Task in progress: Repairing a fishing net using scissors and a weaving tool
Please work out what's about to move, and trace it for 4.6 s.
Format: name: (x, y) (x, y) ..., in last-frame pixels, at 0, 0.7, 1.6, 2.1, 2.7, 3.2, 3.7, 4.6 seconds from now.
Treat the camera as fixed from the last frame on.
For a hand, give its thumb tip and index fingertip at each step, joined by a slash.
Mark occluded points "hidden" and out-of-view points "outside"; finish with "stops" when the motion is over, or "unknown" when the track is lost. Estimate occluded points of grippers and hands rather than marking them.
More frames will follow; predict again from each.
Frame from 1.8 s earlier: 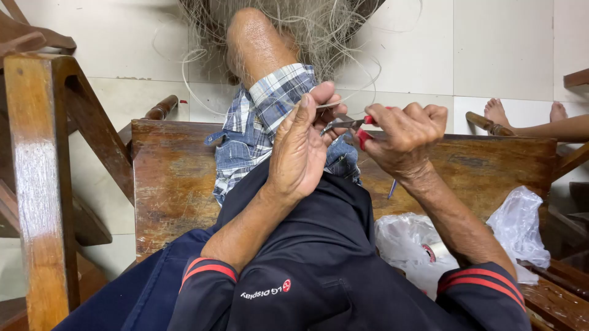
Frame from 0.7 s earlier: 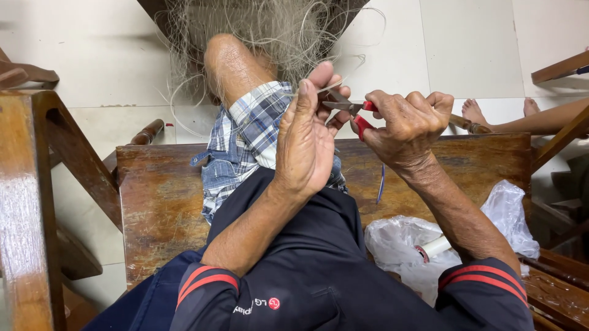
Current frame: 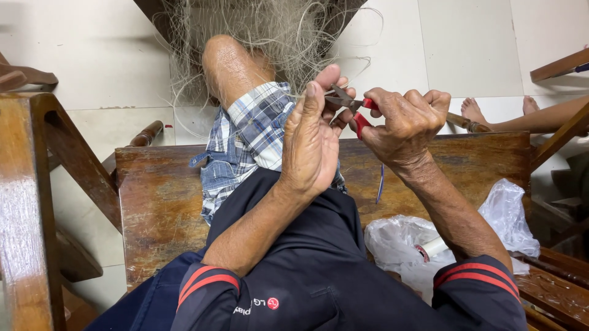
red-handled scissors: (355, 106) (363, 108) (365, 104) (367, 104) (369, 100) (368, 98) (374, 106) (375, 109)
strand of clear fishing line: (335, 89) (337, 91) (342, 85) (343, 72) (350, 74) (352, 77) (349, 77) (349, 86)
left hand: (312, 88)/(334, 69) (311, 89)/(333, 72) (318, 83)/(339, 64) (318, 70)/(340, 52) (325, 71)/(348, 53) (329, 74)/(353, 57) (325, 75)/(346, 58) (325, 82)/(346, 66)
right hand: (363, 101)/(364, 94) (368, 104)/(365, 103) (376, 96)/(378, 92) (365, 95)/(384, 102) (376, 96)/(380, 96) (373, 91)/(380, 93) (358, 96)/(380, 106) (370, 106)/(381, 103)

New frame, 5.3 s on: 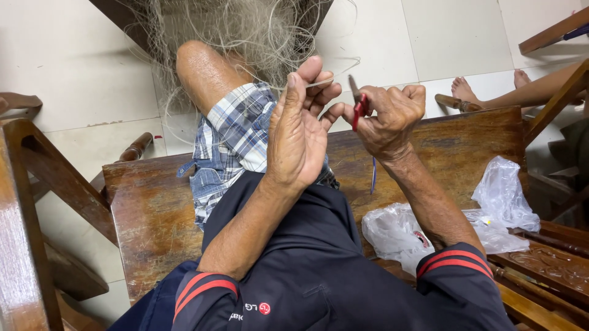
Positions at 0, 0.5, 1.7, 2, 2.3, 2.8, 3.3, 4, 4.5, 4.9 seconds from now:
red-handled scissors: (358, 101) (363, 109) (360, 98) (364, 94) (372, 107) (368, 108) (370, 97) (362, 115) (384, 114) (420, 103)
strand of clear fishing line: (319, 83) (309, 81) (306, 86) (303, 87) (306, 87) (311, 89) (309, 90) (289, 98) (314, 116) (332, 115)
left hand: (292, 81)/(316, 63) (280, 80)/(303, 64) (276, 82)/(299, 68) (274, 82)/(297, 69) (276, 83)/(300, 68) (284, 84)/(307, 71) (281, 83)/(304, 70) (256, 90)/(277, 74) (298, 107)/(315, 101) (291, 115)/(312, 97)
right hand: (335, 106)/(361, 102) (339, 114)/(364, 110) (340, 122)/(351, 116) (341, 116)/(353, 118) (350, 133)/(357, 119) (344, 133)/(354, 118) (344, 120)/(358, 120) (328, 147)/(331, 100) (365, 138)/(358, 91) (402, 118)/(395, 84)

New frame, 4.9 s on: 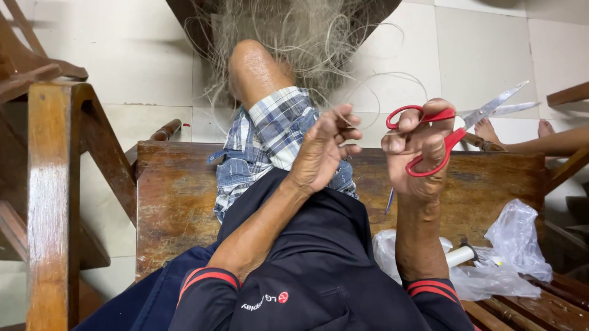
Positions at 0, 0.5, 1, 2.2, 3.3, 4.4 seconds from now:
red-handled scissors: (456, 127) (484, 119) (464, 114) (462, 111) (428, 111) (406, 147)
strand of clear fishing line: (368, 127) (352, 113) (332, 109) (327, 114) (266, 120) (266, 115)
left hand: (330, 120)/(350, 108) (286, 94)/(305, 90) (249, 100)/(254, 67) (209, 98)/(244, 85) (195, 102)/(228, 96) (221, 98)/(258, 96)
right hand: (438, 139)/(434, 106) (479, 129)/(465, 97) (466, 119)/(447, 95) (464, 114)/(444, 92) (424, 113)/(409, 95) (408, 156)/(389, 126)

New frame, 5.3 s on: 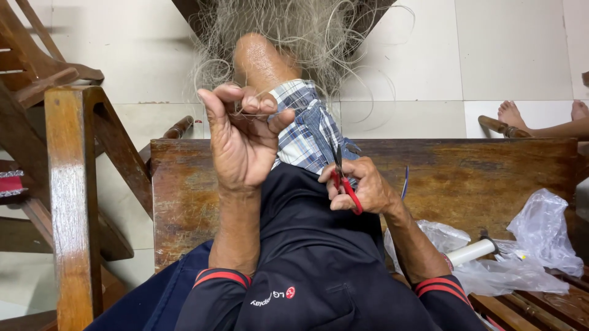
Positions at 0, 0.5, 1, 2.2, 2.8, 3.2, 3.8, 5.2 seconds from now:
red-handled scissors: (340, 174) (361, 175) (350, 165) (350, 156) (343, 165) (350, 174) (369, 152) (466, 112)
strand of clear fishing line: (253, 114) (241, 115) (234, 111) (245, 115) (241, 113) (244, 110) (276, 114) (282, 119)
left hand: (205, 100)/(238, 93) (193, 101)/(223, 91) (186, 98)/(213, 88) (198, 100)/(231, 94) (196, 99)/(228, 91) (200, 97)/(233, 87) (238, 95)/(273, 87) (152, 105)/(185, 101)
right hand: (329, 210)/(323, 183) (344, 200)/(352, 179) (343, 196)/(348, 180) (337, 181)/(344, 169) (334, 190)/(348, 180) (344, 195)/(359, 176) (357, 189)/(333, 139) (461, 116)/(451, 94)

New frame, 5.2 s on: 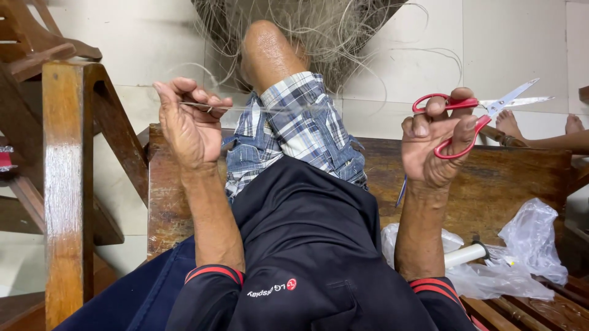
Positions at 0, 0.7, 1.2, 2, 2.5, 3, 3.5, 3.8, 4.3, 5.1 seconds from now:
red-handled scissors: (475, 116) (464, 106) (440, 108) (387, 162) (371, 181) (373, 181) (371, 184) stops
strand of clear fishing line: (290, 110) (280, 108) (239, 124) (199, 144) (192, 145) (194, 151) (190, 151) (187, 150) (189, 152) (175, 106)
left hand: (157, 87)/(191, 85) (147, 98)/(179, 95) (147, 101)/(153, 79) (131, 106)/(141, 83) (131, 106)/(144, 87) (132, 114)/(144, 94) (128, 113)/(140, 89) (124, 109)/(137, 86) (121, 109)/(134, 84) (21, 76)/(52, 55)
right hand: (471, 119)/(462, 97) (465, 109)/(452, 89) (424, 111)/(418, 93) (371, 164)/(387, 156) (375, 188)/(380, 175) (376, 187)/(380, 181) (373, 188)/(376, 191) (368, 192)/(371, 195) (361, 166)/(366, 171) (353, 109)/(355, 113)

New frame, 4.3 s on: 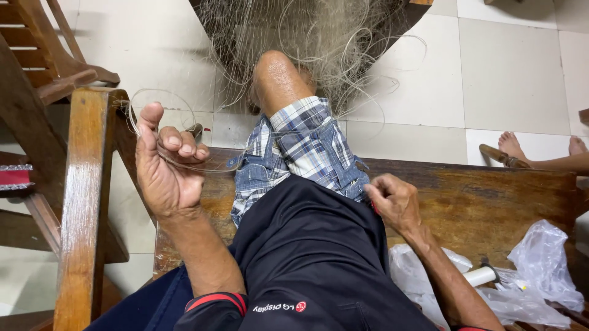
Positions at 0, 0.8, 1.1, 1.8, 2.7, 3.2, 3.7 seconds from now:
strand of clear fishing line: (202, 170) (192, 128) (228, 119) (237, 122) (274, 172) (267, 187) (231, 157)
left hand: (143, 130)/(156, 108) (58, 101)/(87, 82) (52, 76)/(92, 78) (41, 34)/(92, 58) unknown
right hand: (366, 186)/(371, 191) (358, 131)/(360, 135) (372, 144)/(373, 146) (363, 164)/(366, 166) (308, 194)/(322, 196) (287, 202)/(300, 207) (270, 203)/(284, 207)

